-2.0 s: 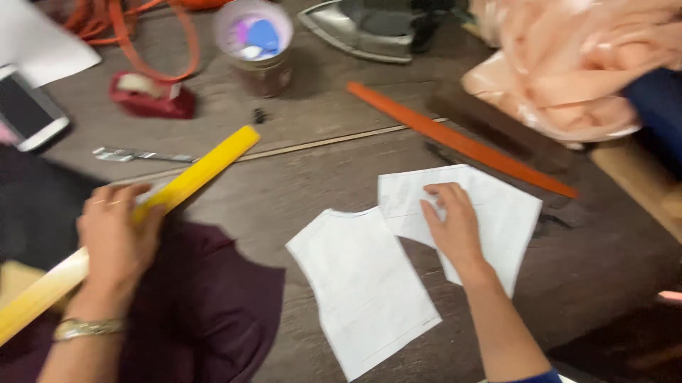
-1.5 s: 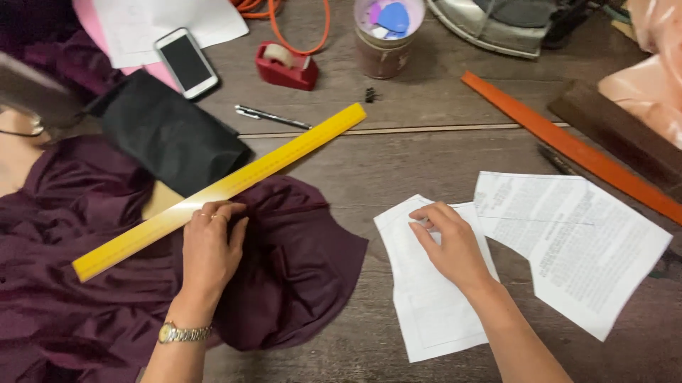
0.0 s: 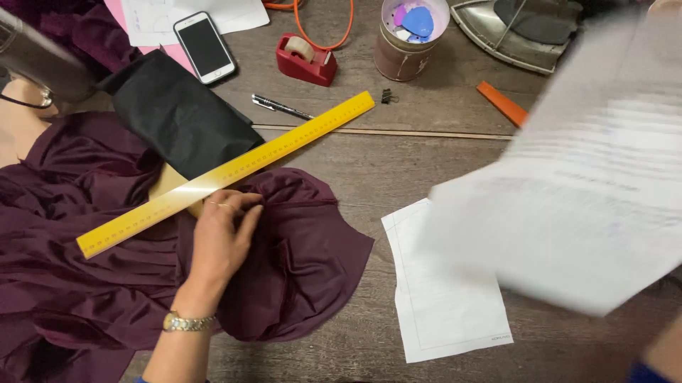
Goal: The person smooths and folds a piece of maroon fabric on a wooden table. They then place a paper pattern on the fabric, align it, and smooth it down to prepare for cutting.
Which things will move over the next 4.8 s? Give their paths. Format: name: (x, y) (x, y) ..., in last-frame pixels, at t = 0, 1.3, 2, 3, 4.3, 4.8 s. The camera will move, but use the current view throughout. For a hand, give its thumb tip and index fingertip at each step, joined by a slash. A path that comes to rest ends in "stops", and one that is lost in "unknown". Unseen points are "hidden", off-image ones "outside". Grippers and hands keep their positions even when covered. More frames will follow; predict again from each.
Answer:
yellow ruler: (226, 173) (225, 175) (226, 147) stops
maroon fabric garment: (165, 261) (165, 261) (232, 252) (167, 247) (182, 248) (242, 252)
paper pattern with printed text: hidden (439, 265) (465, 252) stops
left hand: (259, 210)/(260, 199) (206, 202)/(203, 170) (283, 216)/(282, 209) (280, 217)/(275, 214) (315, 253)/(312, 244) (225, 270)/(241, 237)

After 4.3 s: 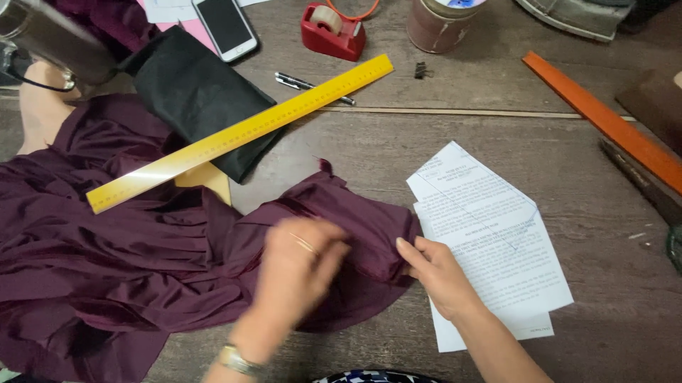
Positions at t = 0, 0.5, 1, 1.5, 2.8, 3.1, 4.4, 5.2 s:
maroon fabric garment: (208, 250) (240, 251) (223, 258) (215, 253) (222, 235) (223, 220) (245, 217) (235, 241)
left hand: (344, 247)/(340, 237) (249, 263)/(264, 229) (307, 290)/(306, 265) (290, 220)/(286, 218) unknown
right hand: (397, 244)/(402, 263) (450, 243)/(427, 258) (447, 231)/(463, 252) (452, 246)/(445, 246) (459, 253)/(442, 262) (452, 233)/(441, 245) (456, 213)/(464, 243) (430, 181)/(448, 197)

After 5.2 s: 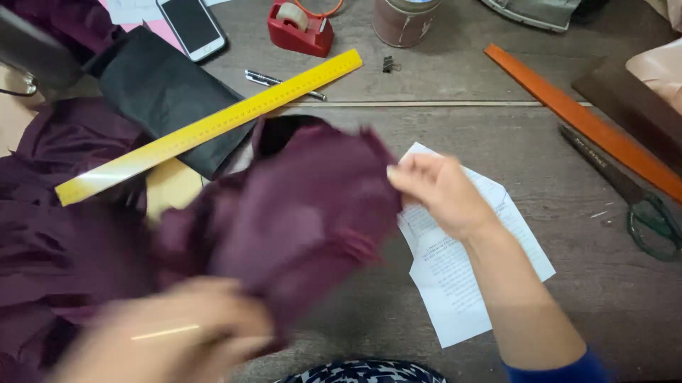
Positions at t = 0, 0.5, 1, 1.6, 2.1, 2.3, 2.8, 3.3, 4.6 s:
maroon fabric garment: (197, 245) (185, 260) (188, 259) (208, 270) (211, 273) (210, 279) (217, 264) (232, 260) (196, 263)
left hand: (243, 341)/(255, 332) (276, 217)/(266, 199) (269, 215)/(255, 193) (216, 204)/(214, 194) (228, 200)/(222, 195) (254, 214)/(252, 189) (227, 183)/(228, 162) (286, 159)/(285, 149) (273, 211)/(270, 205)
right hand: (388, 176)/(406, 191) (393, 221)/(399, 218) (393, 216)/(409, 202) (407, 207)/(407, 207) (410, 208)/(409, 207) (410, 208)/(409, 207) (414, 207)/(410, 208) (401, 213)/(409, 208) (416, 208)/(422, 215)

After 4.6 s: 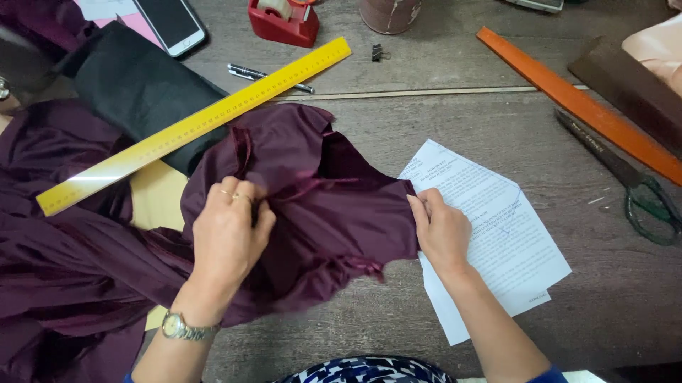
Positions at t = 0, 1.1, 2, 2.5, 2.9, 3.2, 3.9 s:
maroon fabric garment: (186, 266) (215, 254) (251, 237) (251, 235) (257, 233) (251, 237) (214, 251)
left hand: (265, 208)/(262, 203) (285, 282)/(294, 275) (393, 225)/(415, 189) (408, 229)/(422, 200) (410, 235)/(417, 193) (405, 228)/(409, 184) (311, 230)/(308, 203)
right hand: (413, 199)/(418, 207) (427, 221)/(436, 229) (438, 232)/(441, 223) (443, 219)/(443, 216) (438, 210)/(428, 203) (467, 199)/(452, 186) (476, 182)/(485, 162)

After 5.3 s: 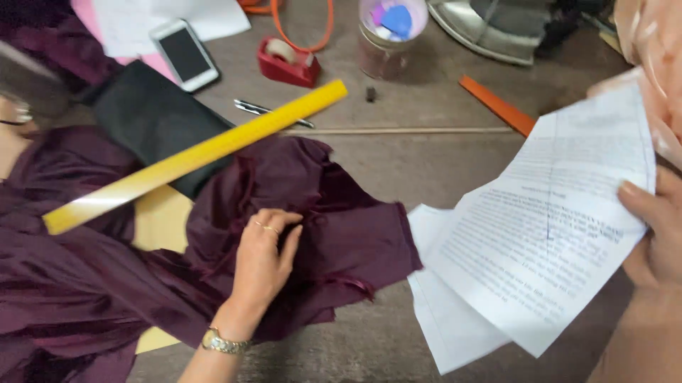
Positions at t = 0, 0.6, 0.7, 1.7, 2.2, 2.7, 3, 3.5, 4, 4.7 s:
maroon fabric garment: (197, 271) (177, 277) (191, 285) (228, 285) (232, 284) (228, 281) (226, 283) (229, 272) (238, 241) (228, 243)
paper pattern with printed text: (549, 218) (430, 179) (448, 164) (415, 152) stops
plain white paper pattern: (453, 314) (450, 283) (454, 281) (502, 304) stops
left hand: (298, 228)/(299, 218) (338, 275)/(331, 258) (353, 310)/(349, 293) (348, 298)/(354, 291) (346, 281)/(349, 271) (320, 244)/(327, 254) (318, 243)/(326, 253) (321, 249)/(311, 214) (232, 153)/(220, 132) (308, 291)/(312, 285)
right hand: (622, 188)/(614, 179) (479, 193)/(478, 196) (484, 188)/(482, 191) (402, 230)/(394, 233) (386, 243)/(387, 241) (413, 224)/(406, 225) (413, 223)/(406, 226) (389, 198)/(388, 202) (408, 182)/(406, 185) (410, 208)/(419, 216)

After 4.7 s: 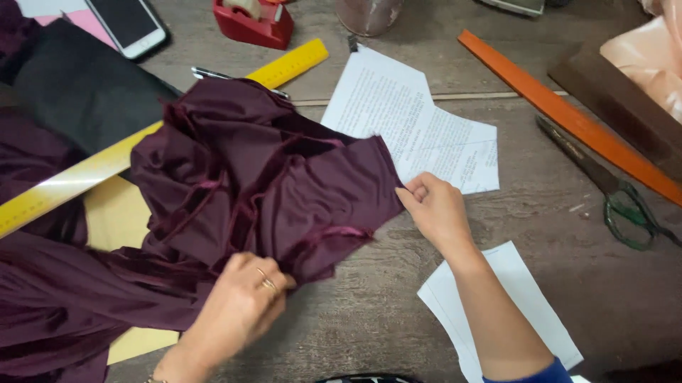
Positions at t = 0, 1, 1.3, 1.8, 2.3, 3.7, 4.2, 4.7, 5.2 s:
maroon fabric garment: (192, 245) (184, 272) (183, 277) (189, 275) (213, 293) (219, 261) (208, 257) (211, 258) (228, 262)
left hand: (289, 292)/(292, 286) (297, 260)/(300, 245) (298, 275)/(302, 273) (334, 284)/(334, 282) (238, 210)/(242, 202) (238, 157)/(241, 144) (351, 308)/(351, 292) (364, 315)/(364, 309) (254, 188)/(246, 150)
right hand: (400, 192)/(409, 200) (340, 167)/(347, 165) (364, 172)/(366, 175) (412, 209)/(416, 205) (394, 203)/(400, 195) (408, 163)/(412, 166) (414, 171)/(413, 162) (428, 174)/(425, 173) (430, 189)/(426, 176)

